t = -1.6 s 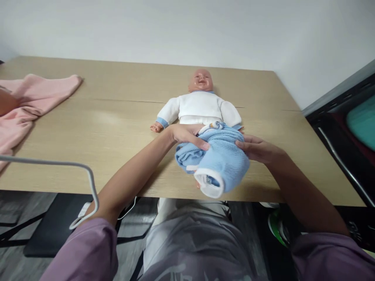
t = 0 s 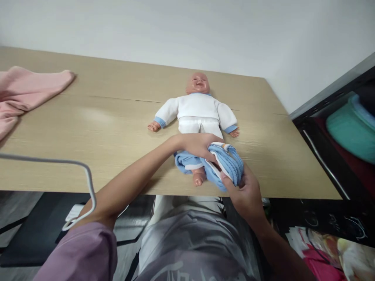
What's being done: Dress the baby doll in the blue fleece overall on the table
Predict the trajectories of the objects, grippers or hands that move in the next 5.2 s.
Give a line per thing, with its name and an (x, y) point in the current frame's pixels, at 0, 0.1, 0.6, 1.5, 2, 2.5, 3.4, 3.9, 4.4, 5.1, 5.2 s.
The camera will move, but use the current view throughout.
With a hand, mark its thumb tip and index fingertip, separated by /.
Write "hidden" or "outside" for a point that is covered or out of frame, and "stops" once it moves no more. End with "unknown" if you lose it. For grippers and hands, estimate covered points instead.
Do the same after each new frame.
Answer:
blue fleece overall: (219, 165) (220, 168) (221, 171) (223, 165) (220, 159) (221, 156) (215, 156) (210, 155) (206, 143) stops
left hand: (218, 163)/(221, 157) (218, 164)/(220, 157) (212, 168)/(219, 155) (217, 166)/(218, 150) (220, 164)/(220, 147) (217, 158)/(221, 140) (217, 158)/(207, 153) (200, 158)/(191, 148) (191, 128)/(185, 130) (188, 128)/(183, 129) (187, 130)/(183, 131)
right hand: (221, 177)/(225, 162) (226, 176)/(231, 168) (230, 179)/(234, 179) (230, 168)/(233, 164) (234, 156)/(229, 152) (234, 158)/(234, 153) (229, 160)/(230, 154) (230, 145)/(228, 143) (220, 126)/(221, 129) (216, 126)/(219, 128) (219, 128)/(219, 131)

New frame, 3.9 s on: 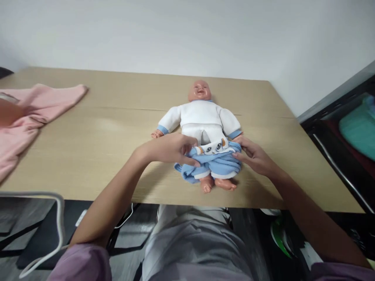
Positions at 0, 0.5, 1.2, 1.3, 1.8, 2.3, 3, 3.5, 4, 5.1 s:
blue fleece overall: (212, 162) (209, 149) (208, 147) (208, 147) (206, 149) (205, 141) (205, 140) (204, 142) (202, 138) (199, 138)
baby doll in white top: (201, 123) (201, 123) (201, 123) (201, 123) (201, 121) (200, 118) (198, 110) (195, 111) (195, 109) (185, 107)
left hand: (202, 165)/(193, 156) (193, 136)/(187, 137) (190, 135)/(186, 135) (189, 137)/(185, 138) (187, 128)/(183, 131) (188, 120)/(183, 126) (190, 118)/(186, 120) (188, 116)/(183, 123) (182, 109)/(180, 118) (175, 110)/(176, 114)
right hand: (232, 152)/(231, 150) (222, 132)/(224, 134) (219, 132)/(222, 133) (221, 133)/(222, 137) (221, 132)/(224, 134) (217, 122)/(221, 124) (219, 122)/(222, 123) (218, 121)/(221, 128) (225, 116)/(227, 124) unknown

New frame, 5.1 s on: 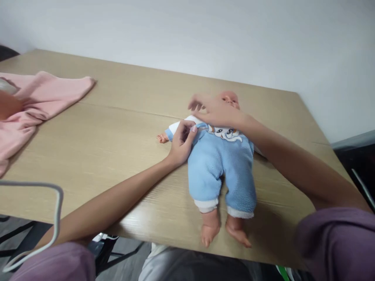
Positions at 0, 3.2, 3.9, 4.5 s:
left hand: (198, 129)/(196, 131) (214, 117)/(209, 116) (204, 129)/(199, 125) (235, 128)/(240, 121)

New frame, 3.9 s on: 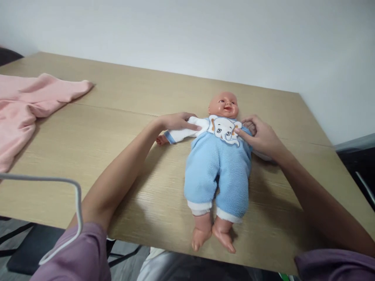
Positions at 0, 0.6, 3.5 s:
blue fleece overall: (219, 162) (217, 166) (214, 169)
left hand: (202, 130)/(198, 126) (234, 129)/(239, 122) (229, 125)/(235, 122)
right hand: (236, 131)/(240, 125) (267, 158)/(276, 147) (260, 151)/(259, 139)

